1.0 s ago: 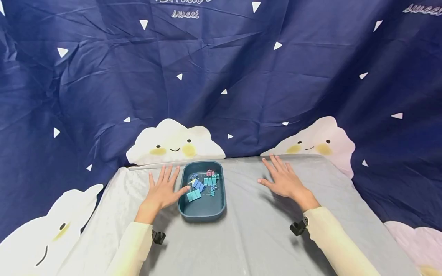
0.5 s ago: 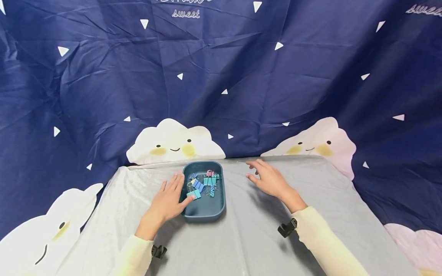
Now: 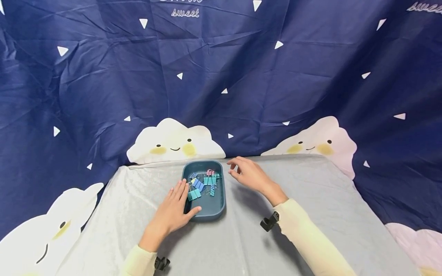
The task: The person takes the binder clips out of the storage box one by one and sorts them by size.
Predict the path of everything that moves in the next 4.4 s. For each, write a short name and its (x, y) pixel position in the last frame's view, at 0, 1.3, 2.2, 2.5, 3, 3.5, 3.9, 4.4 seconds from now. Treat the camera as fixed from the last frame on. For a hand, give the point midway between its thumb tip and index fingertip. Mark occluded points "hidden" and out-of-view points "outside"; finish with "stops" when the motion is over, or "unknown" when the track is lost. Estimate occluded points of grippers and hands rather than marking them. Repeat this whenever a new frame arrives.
right hand: (233, 168) (212, 173) (214, 179) (214, 179) (218, 179) (219, 177) (218, 180) (213, 179)

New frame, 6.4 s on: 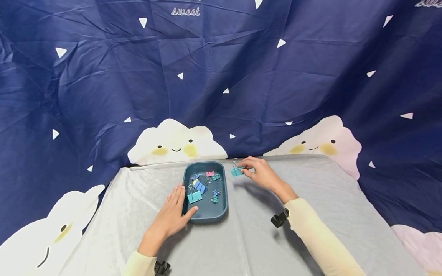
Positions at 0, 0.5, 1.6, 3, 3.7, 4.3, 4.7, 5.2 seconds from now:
large teal binder clip: (236, 172) (243, 171) (250, 176) stops
right hand: (244, 168) (251, 168) (258, 172) (259, 174) (260, 172) (258, 167) (248, 167) (235, 169)

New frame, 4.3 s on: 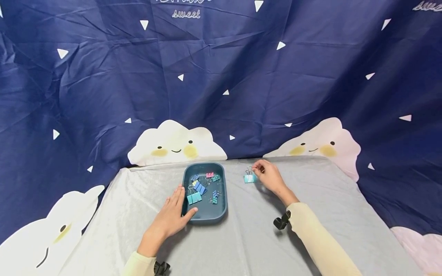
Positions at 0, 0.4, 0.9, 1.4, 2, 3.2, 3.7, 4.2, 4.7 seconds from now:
large teal binder clip: (194, 198) (194, 198) (194, 198) (194, 198) (194, 198) (196, 200) (193, 189) (195, 188) (197, 186)
right hand: (257, 168) (248, 168) (235, 170) (220, 174) (201, 183) (198, 190) (202, 188) stops

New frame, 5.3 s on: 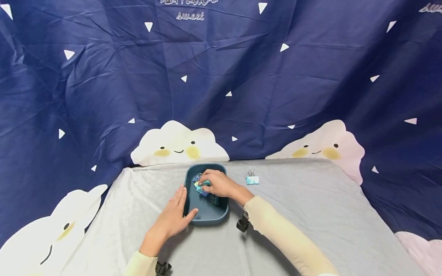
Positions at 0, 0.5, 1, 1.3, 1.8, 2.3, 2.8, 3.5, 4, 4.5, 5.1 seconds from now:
large teal binder clip: (204, 186) (205, 183) (208, 181) (212, 179) (220, 179) (226, 177) (236, 176) (251, 175) (262, 174) (269, 174) (272, 176)
right hand: (205, 187) (210, 183) (216, 178) (220, 176) (227, 173) (234, 173) (243, 172) (259, 171) (270, 171) (277, 171) (281, 172)

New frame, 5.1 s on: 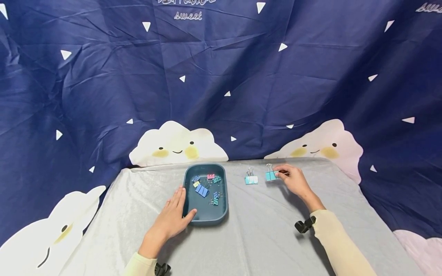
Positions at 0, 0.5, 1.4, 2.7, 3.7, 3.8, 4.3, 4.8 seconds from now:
right hand: (279, 171) (279, 173) (277, 175) (280, 175) (272, 170) (270, 170) (258, 169) (246, 170)

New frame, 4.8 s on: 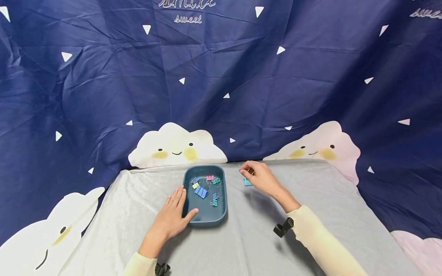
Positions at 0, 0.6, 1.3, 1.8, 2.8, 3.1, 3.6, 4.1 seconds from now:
right hand: (245, 171) (230, 175) (216, 176) (207, 176) (208, 183) (209, 189) (211, 187) (205, 189)

